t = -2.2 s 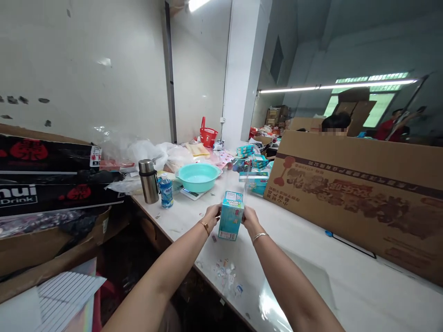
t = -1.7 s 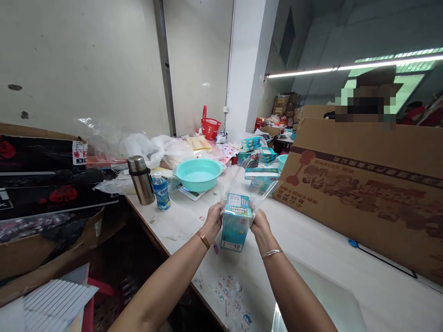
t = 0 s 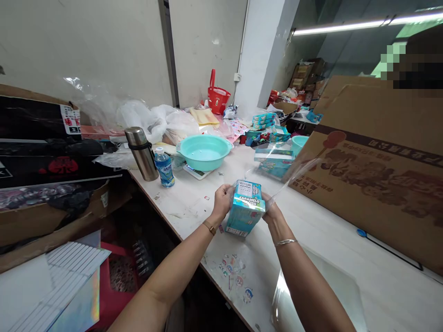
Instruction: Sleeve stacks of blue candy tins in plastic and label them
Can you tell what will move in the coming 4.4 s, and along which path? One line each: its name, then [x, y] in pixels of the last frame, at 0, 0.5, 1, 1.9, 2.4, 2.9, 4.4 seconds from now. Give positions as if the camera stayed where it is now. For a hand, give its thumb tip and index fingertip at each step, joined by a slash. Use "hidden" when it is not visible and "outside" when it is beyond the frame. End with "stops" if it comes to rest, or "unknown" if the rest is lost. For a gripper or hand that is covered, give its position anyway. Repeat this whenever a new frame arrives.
stack of blue candy tins in a display tray: [244, 208] [246, 208] [245, 206] [244, 209] [247, 259] [250, 283] [251, 291]
clear plastic sleeve: [267, 183] [267, 181] [255, 186] [246, 205] [253, 292] [255, 308] [255, 327]
left hand: [236, 185]/[234, 190] [238, 183]/[236, 189] [235, 192]/[230, 199] [234, 196]/[230, 204] unknown
right hand: [251, 189]/[248, 191] [249, 189]/[250, 190] [250, 192]/[251, 193] [254, 204]/[250, 208] [266, 231]/[252, 223] [263, 225]/[245, 227] outside

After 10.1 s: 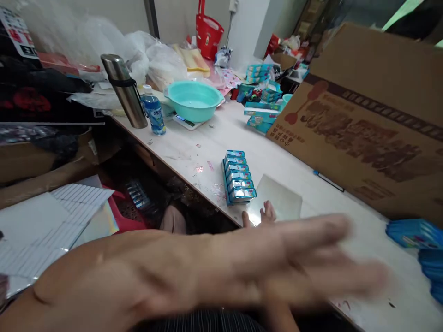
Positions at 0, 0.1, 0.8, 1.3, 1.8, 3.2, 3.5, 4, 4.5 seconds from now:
clear plastic sleeve: hidden hidden [265, 207] [270, 205] [289, 211] [214, 211] [208, 207] [210, 221] [211, 267]

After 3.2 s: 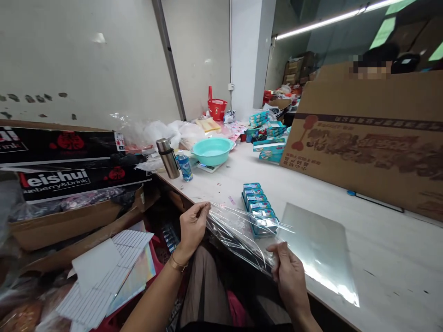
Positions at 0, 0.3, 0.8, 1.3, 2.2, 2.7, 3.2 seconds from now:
stack of blue candy tins in a display tray: [259, 209] [259, 209] [259, 209] [259, 209] [259, 209] [259, 209] [256, 221]
clear plastic sleeve: [239, 235] [233, 231] [237, 245] [242, 288] [273, 305] [297, 267] [265, 310]
left hand: [210, 205]/[212, 207] [197, 201]/[198, 207] [208, 210]/[206, 219] [238, 201]/[235, 208] [262, 237]/[264, 243] [259, 221]/[255, 231] [245, 238]/[242, 250]
right hand: [280, 241]/[267, 251] [273, 251]/[257, 251] [258, 260]/[262, 270] [308, 230]/[284, 215] [291, 238]/[288, 248] [280, 215]/[277, 222] [274, 239]/[272, 254]

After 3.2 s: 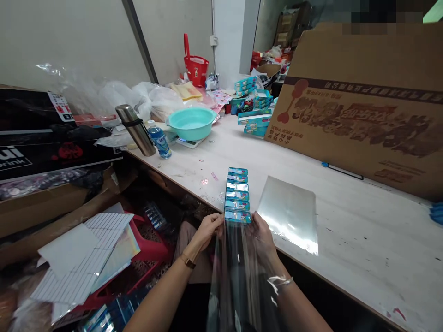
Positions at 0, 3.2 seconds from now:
clear plastic sleeve: [242, 272] [242, 200]
left hand: [226, 213]/[223, 224] [213, 164]/[219, 167]

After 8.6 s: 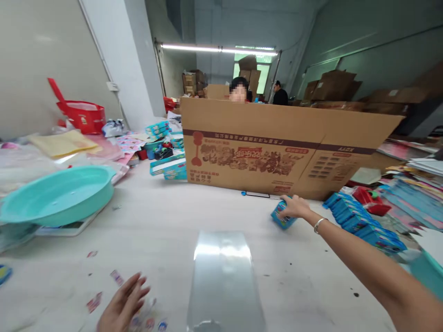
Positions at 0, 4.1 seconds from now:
left hand: [148, 280]/[145, 271] [335, 195]/[326, 193]
right hand: [280, 215]/[280, 198] [391, 219]/[368, 215]

